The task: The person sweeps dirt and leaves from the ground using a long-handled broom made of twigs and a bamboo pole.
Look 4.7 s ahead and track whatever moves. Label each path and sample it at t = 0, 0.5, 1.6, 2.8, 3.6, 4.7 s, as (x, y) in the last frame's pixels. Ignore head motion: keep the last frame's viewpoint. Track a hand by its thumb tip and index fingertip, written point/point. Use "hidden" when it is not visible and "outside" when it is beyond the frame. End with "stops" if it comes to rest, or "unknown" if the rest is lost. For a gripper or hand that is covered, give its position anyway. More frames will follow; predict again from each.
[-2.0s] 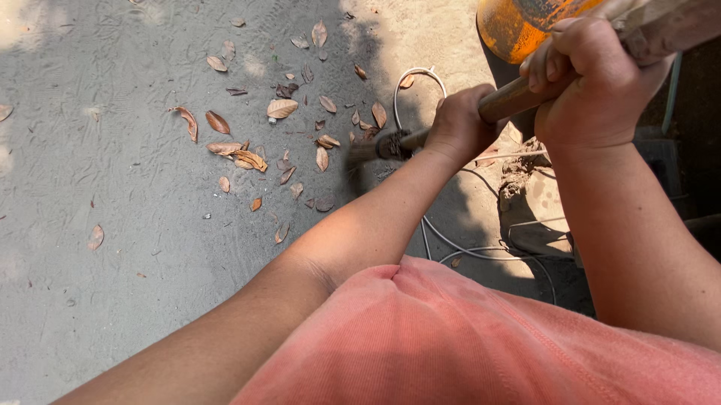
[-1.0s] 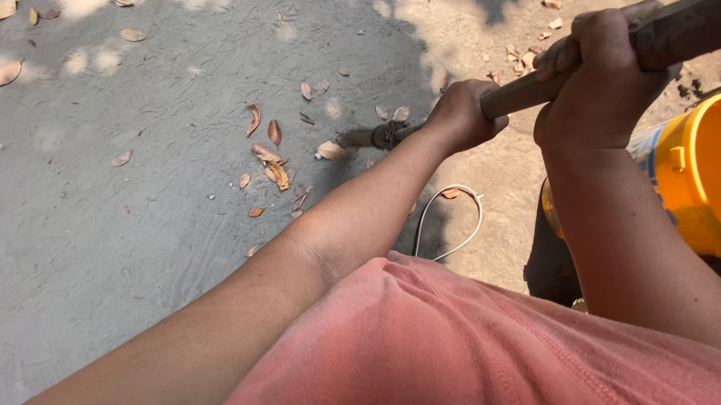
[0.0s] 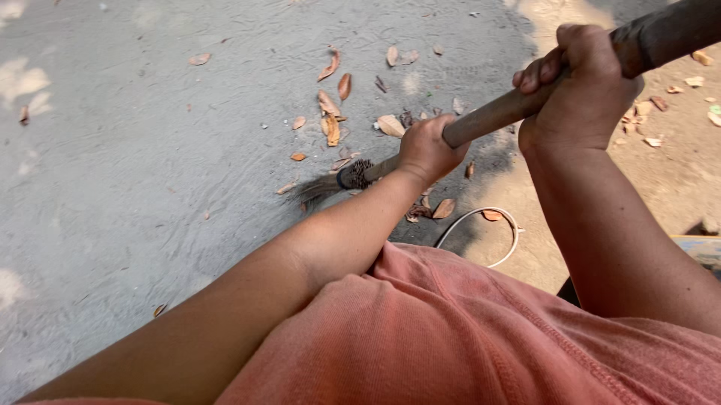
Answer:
twig broom with bamboo pole: (484, 120) (489, 85) outside outside outside outside
left hand: (467, 137)/(460, 133) (474, 98)/(463, 99) outside outside outside outside
right hand: (571, 38)/(572, 52) outside outside outside outside outside

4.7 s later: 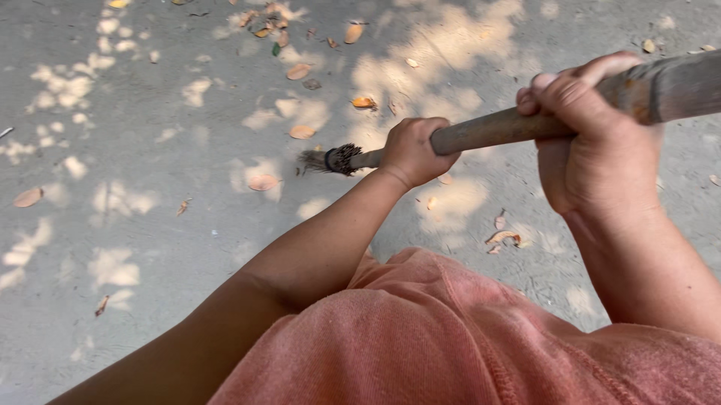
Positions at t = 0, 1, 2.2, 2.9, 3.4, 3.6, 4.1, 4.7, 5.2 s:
twig broom with bamboo pole: (473, 134) outside outside outside outside outside outside outside outside
left hand: (460, 146)/(452, 139) (427, 25)/(425, 22) outside outside outside outside outside outside outside
right hand: (553, 91)/(581, 99) outside outside outside outside outside outside outside outside

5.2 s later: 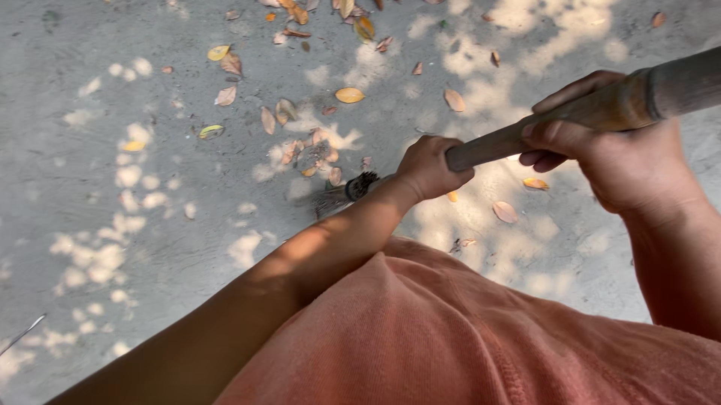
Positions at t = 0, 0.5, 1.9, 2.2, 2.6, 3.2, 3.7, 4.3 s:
twig broom with bamboo pole: (490, 147) (467, 94) outside outside outside outside (186, 2) outside
left hand: (471, 171)/(465, 162) (444, 121)/(437, 113) outside outside (244, 42)/(242, 41) outside (153, 59)/(152, 59) outside
right hand: (539, 122)/(540, 111) (529, 63)/(528, 56) outside outside outside outside outside outside

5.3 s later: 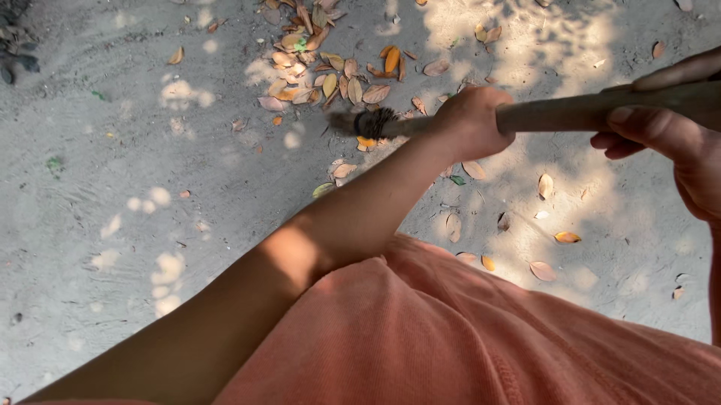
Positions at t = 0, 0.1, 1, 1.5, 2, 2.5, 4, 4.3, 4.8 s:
twig broom with bamboo pole: (530, 116) (514, 145) (523, 50) (471, 24) outside (328, 1) outside outside outside
left hand: (504, 132)/(502, 125) (484, 158)/(482, 149) (489, 66)/(470, 63) (446, 55)/(439, 54) outside (314, 49)/(305, 49) outside outside outside
right hand: (612, 114)/(616, 100) (592, 137)/(593, 129) (592, 30)/(610, 10) outside outside outside outside outside outside

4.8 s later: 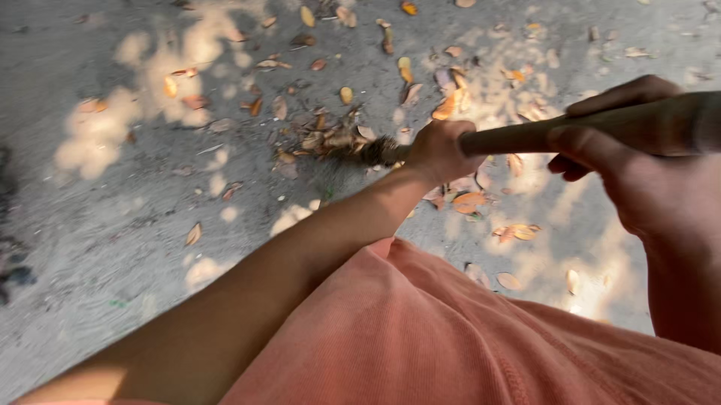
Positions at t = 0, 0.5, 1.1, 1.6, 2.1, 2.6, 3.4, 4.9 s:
twig broom with bamboo pole: (507, 139) (371, 149) (403, 131) (390, 75) outside outside outside outside
left hand: (490, 145)/(471, 147) (349, 159)/(342, 155) (388, 139)/(381, 140) (366, 91)/(356, 92) outside outside outside outside
right hand: (573, 133)/(586, 115) (414, 141)/(420, 117) (438, 120)/(449, 101) (432, 64)/(434, 40) outside outside outside outside

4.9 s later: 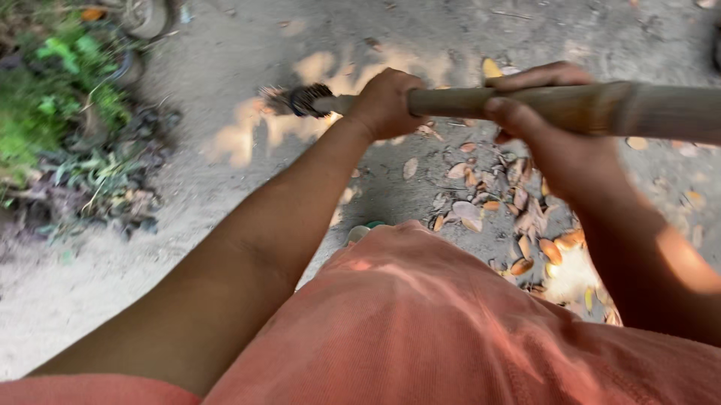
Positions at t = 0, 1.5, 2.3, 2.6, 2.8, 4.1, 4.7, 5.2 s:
twig broom with bamboo pole: (456, 102) (579, 230) outside outside outside (697, 160) outside (702, 128)
left hand: (426, 109)/(419, 109) (517, 223)/(510, 219) (675, 289)/(662, 288) outside outside (562, 154)/(558, 150) outside (581, 137)/(575, 136)
right hand: (495, 106)/(500, 95) (653, 256)/(648, 238) outside outside outside outside outside outside

